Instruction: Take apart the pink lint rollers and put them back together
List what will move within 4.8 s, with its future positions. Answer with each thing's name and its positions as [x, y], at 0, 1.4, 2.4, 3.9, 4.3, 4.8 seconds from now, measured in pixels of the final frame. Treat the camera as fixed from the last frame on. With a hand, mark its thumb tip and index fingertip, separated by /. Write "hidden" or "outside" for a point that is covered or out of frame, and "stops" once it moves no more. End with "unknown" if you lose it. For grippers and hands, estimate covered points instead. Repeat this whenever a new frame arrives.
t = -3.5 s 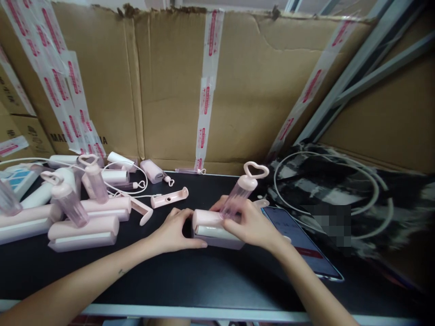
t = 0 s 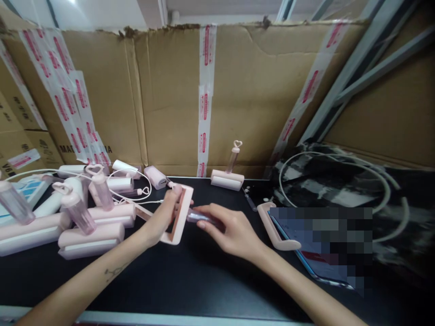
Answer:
pink roller frame: [181, 216] [204, 211] [208, 230] [173, 227] [168, 219] [168, 219]
translucent handle with heart loop: [204, 218] [225, 220] [251, 264] [133, 256] [148, 243] [148, 243]
white lint roll: hidden [169, 186] [196, 211] [196, 197] [208, 199] [202, 238]
translucent purple roller cover: [156, 177] [166, 189] [200, 218] [201, 208] [233, 237] [233, 237]
left hand: [177, 185]/[185, 195] [167, 184]/[167, 180] [197, 211]/[203, 200] [178, 232]/[182, 195] [202, 245]/[192, 203] [207, 250]/[204, 219]
right hand: [201, 222]/[195, 211] [218, 216]/[219, 216] [222, 234]/[231, 239] [212, 195]/[203, 193] [223, 190]/[212, 179] [227, 211]/[211, 202]

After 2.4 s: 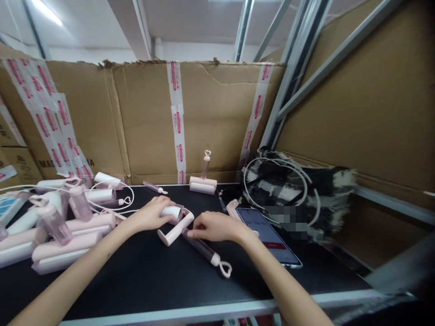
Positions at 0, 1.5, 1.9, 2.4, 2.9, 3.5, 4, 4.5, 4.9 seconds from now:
pink roller frame: [178, 228] [147, 229] [141, 222] stops
translucent handle with heart loop: [204, 249] [105, 253] [117, 241] stops
white lint roll: [171, 214] [170, 201] [177, 201] [170, 234] [170, 239] [169, 242] [169, 239] [167, 241] [169, 209]
translucent purple roller cover: [173, 219] [170, 209] [185, 226] stops
round pink end cap: hidden hidden hidden [199, 242] [184, 237] [165, 231] [168, 227] [169, 225] [147, 211]
left hand: [171, 214]/[177, 203] [153, 234]/[157, 200] [173, 243]/[166, 207] [174, 244]/[172, 218] [178, 252]/[173, 227] [178, 250]/[175, 227] [177, 252]/[172, 225] [170, 244]/[164, 210] [156, 212]/[152, 202]
right hand: [190, 231]/[200, 236] [182, 198]/[176, 197] [188, 193]/[181, 184] [185, 208]/[176, 203] [193, 225]/[183, 222] [172, 238]/[168, 226] [177, 235]/[166, 226] [173, 240]/[163, 230] [199, 217]/[197, 216]

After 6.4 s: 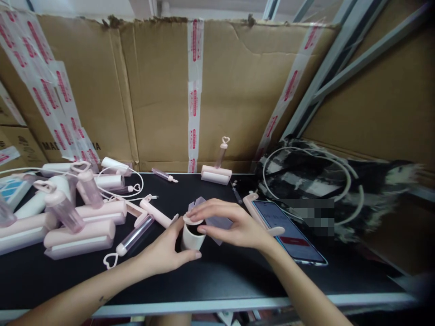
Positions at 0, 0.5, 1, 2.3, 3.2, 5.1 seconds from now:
pink roller frame: [156, 214] [156, 214] [162, 218] [191, 234] [185, 242] [189, 234]
translucent handle with heart loop: [135, 236] [135, 236] hidden [173, 269] [170, 282] [180, 280]
white lint roll: [193, 236] [188, 235] [192, 215] [196, 216] [189, 223] [187, 216]
round pink end cap: [193, 219] [184, 219] [194, 191] [177, 208] hidden [206, 214]
left hand: [199, 253]/[196, 217] [199, 254]/[197, 220] [184, 225]/[176, 199] [173, 199]/[179, 198] [187, 209]/[186, 209] [180, 206]/[173, 212]
right hand: [202, 232]/[192, 222] [194, 240]/[195, 238] [195, 216]/[186, 195] [194, 211]/[192, 205] [187, 223]/[188, 216] unknown

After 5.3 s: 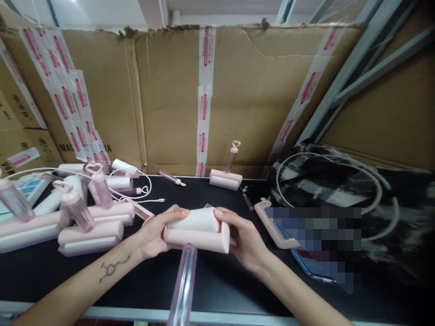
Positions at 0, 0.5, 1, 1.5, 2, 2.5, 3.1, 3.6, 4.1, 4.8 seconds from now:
pink roller frame: [196, 239] [190, 238] [188, 236] [216, 189] [205, 213] [206, 227] [205, 224] [203, 230] [206, 227] [223, 194]
translucent handle with heart loop: [184, 286] [182, 284] [182, 280] [279, 186] [241, 192] [223, 202] [223, 202] [210, 211] [213, 197] [233, 177]
white lint roll: [194, 221] [191, 220] [189, 220] [218, 207] [207, 232] [204, 241] [203, 239] [199, 244] [205, 241] [220, 202]
translucent purple roller cover: [234, 231] [234, 231] [234, 231] [234, 231] [207, 250] [207, 250] [206, 249] [205, 252] [206, 251] [221, 205]
left hand: [188, 212]/[181, 215] [179, 200]/[179, 206] [179, 202]/[179, 202] [185, 212]/[191, 206] [201, 255]/[192, 221] [203, 253]/[187, 214] [203, 252]/[190, 222] [202, 255]/[190, 223] [201, 252]/[190, 222] [192, 234]/[183, 211]
right hand: [212, 210]/[217, 222] [206, 264]/[205, 197] [203, 249]/[204, 204] [225, 200]/[219, 196] [211, 213]/[206, 214] [206, 225]/[202, 219] [206, 224]/[201, 212] [203, 232]/[197, 218] [203, 225]/[197, 217] [226, 206]/[224, 193]

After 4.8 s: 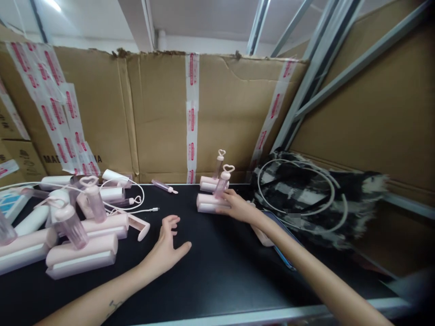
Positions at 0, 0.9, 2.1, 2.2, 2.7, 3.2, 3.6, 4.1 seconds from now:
pink roller frame: [214, 199] [214, 184] stops
translucent handle with heart loop: [222, 184] [218, 169] stops
white lint roll: [212, 207] [214, 190] stops
translucent purple roller cover: [213, 210] [214, 193] stops
pink roller frame: [137, 223] [137, 223] [156, 224] [157, 224] [157, 229] stops
translucent handle with heart loop: [163, 187] [159, 186] [191, 222] [190, 223] [190, 231] [187, 233] stops
left hand: [187, 241]/[178, 219] [177, 245]/[182, 237] [164, 204]/[172, 197] [163, 204]/[171, 201] [166, 205]/[174, 210] [168, 207]/[173, 214] stops
right hand: [218, 210]/[215, 198] [167, 193]/[164, 186] [195, 227]/[189, 217] [195, 229]/[188, 218] [197, 238]/[186, 222] [199, 240]/[186, 228] [190, 237]/[183, 230] [191, 228]/[198, 246]

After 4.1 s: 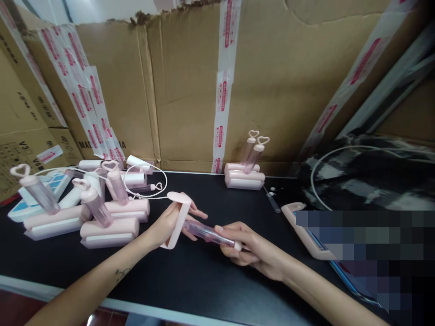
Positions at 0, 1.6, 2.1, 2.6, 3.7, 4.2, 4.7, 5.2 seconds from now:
pink roller frame: [177, 222] [216, 227] [219, 235] [201, 244] [229, 281] [206, 249] [197, 233] [193, 228]
translucent handle with heart loop: [212, 235] [210, 261] [196, 255] [170, 261] [203, 300] [180, 280] [166, 252] [172, 250]
white lint roll: [135, 179] [133, 178] [164, 171] [235, 211] [243, 256] [240, 233] [248, 215] [232, 267]
translucent purple roller cover: [138, 186] [137, 183] [164, 177] [231, 216] [233, 210] stops
left hand: [190, 199]/[194, 208] [219, 265]/[220, 238] [204, 259]/[214, 242] [200, 238]/[201, 214] [205, 237]/[211, 230] [190, 219]/[195, 212] [196, 217]/[193, 196] [235, 280]/[234, 246]
right hand: [215, 225]/[222, 246] [148, 181]/[147, 170] [171, 178]/[175, 163] [237, 219]/[234, 194] [217, 220]/[214, 213] [231, 207]/[230, 190] [240, 206]/[239, 182] [237, 207]/[230, 202]

